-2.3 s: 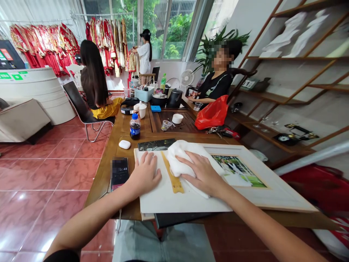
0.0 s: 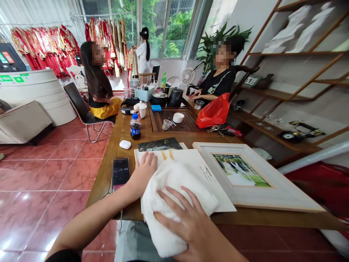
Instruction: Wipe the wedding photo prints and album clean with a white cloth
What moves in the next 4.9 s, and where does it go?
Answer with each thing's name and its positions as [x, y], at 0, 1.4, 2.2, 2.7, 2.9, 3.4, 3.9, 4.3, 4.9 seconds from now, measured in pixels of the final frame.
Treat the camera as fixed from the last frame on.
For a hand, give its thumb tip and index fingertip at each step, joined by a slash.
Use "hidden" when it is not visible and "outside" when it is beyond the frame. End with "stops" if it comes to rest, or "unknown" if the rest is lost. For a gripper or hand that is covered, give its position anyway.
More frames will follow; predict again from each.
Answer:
white cloth: [174, 204] [180, 162] [177, 155] [188, 156] [194, 164] [207, 184] [191, 159] [208, 183] [191, 157]
right hand: [170, 252]/[152, 215] [170, 175]/[163, 160] [165, 167]/[159, 152] [178, 166]/[174, 150] [183, 178]/[178, 161] [197, 199]/[188, 177] [182, 168]/[179, 153] [198, 198]/[190, 176] [182, 165]/[179, 151]

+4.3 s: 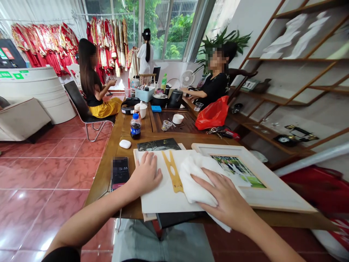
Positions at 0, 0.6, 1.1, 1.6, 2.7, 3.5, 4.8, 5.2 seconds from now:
white cloth: [206, 183] [190, 157] [208, 185] [187, 162] [188, 172] [193, 190] [206, 195] [195, 194]
right hand: [196, 197]/[189, 176] [181, 165]/[178, 151] [198, 198]/[192, 176] [173, 169]/[169, 156] [176, 192]/[167, 171] [184, 225]/[171, 197] [186, 227]/[176, 198] [177, 230]/[165, 198]

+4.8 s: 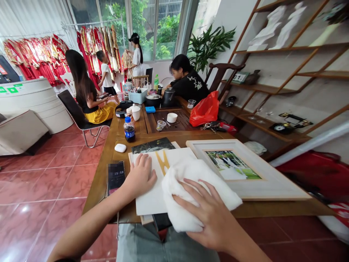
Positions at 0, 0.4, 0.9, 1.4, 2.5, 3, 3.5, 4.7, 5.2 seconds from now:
white cloth: [196, 193] [184, 194] [204, 192] [207, 195] [267, 197] [203, 179] [177, 171] stops
white wedding photo board with yellow stand: [174, 180] [174, 180] [174, 180] [174, 180] [177, 170] [175, 158] [318, 150] [240, 158] [241, 159]
left hand: [153, 171]/[152, 160] [154, 171]/[152, 159] [134, 176]/[151, 170] [134, 186]/[160, 179] [136, 182]/[150, 175] [116, 198]/[129, 181] [215, 193]/[232, 173] unknown
right hand: [183, 227]/[171, 199] [175, 231]/[160, 200] [200, 228]/[190, 194] [212, 225]/[200, 189] [282, 217]/[287, 190] [170, 192]/[165, 176] [262, 155]/[232, 131] [260, 162]/[248, 160] [249, 167]/[245, 163]

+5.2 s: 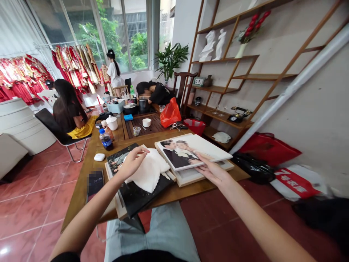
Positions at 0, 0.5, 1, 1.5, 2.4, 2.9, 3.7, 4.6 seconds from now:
white cloth: [148, 170] [148, 170] [148, 170] [148, 170] [152, 180] [144, 194] [148, 190] [146, 188]
white wedding photo board with yellow stand: [192, 151] [190, 155] [185, 156] [180, 157] stops
left hand: [146, 154]/[149, 154] [125, 160]/[129, 160] [121, 164]/[125, 162] [123, 167]/[125, 161] [127, 169]/[128, 160] [129, 169]/[129, 160] [132, 170]/[128, 160] [132, 169]/[128, 159]
right hand: [196, 156]/[194, 153] [199, 168]/[199, 165] unknown

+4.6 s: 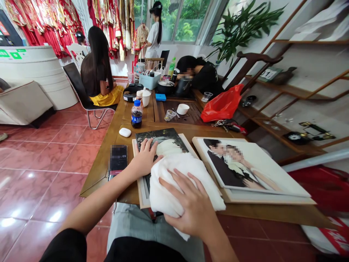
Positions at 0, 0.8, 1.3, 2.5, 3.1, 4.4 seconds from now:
white cloth: [183, 186] [182, 186] [200, 182] [187, 186] [196, 185] [195, 183]
left hand: [162, 156]/[158, 143] [162, 156]/[158, 143] [162, 156]/[158, 143] [162, 156]/[159, 143] [161, 172]/[155, 143] [161, 184]/[156, 151]
right hand: [170, 208]/[160, 180] [169, 208]/[158, 180] [182, 191]/[178, 170] [172, 202]/[166, 178] [175, 190]/[174, 169] [175, 189]/[170, 169]

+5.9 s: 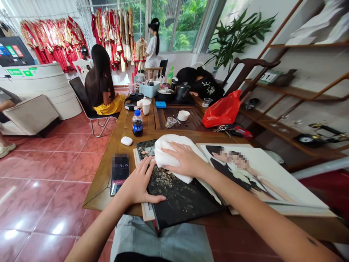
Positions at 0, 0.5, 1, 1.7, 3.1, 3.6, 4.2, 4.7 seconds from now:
white cloth: [177, 156] [190, 179] [174, 151] [191, 184] [196, 179] [172, 147] [174, 154] [190, 182]
right hand: [166, 166]/[161, 149] [183, 199]/[168, 175] [163, 162]/[158, 146] [187, 209]/[169, 184] [187, 197]/[174, 174] [160, 154]/[158, 139] [165, 170]/[158, 153] [189, 210]/[168, 185]

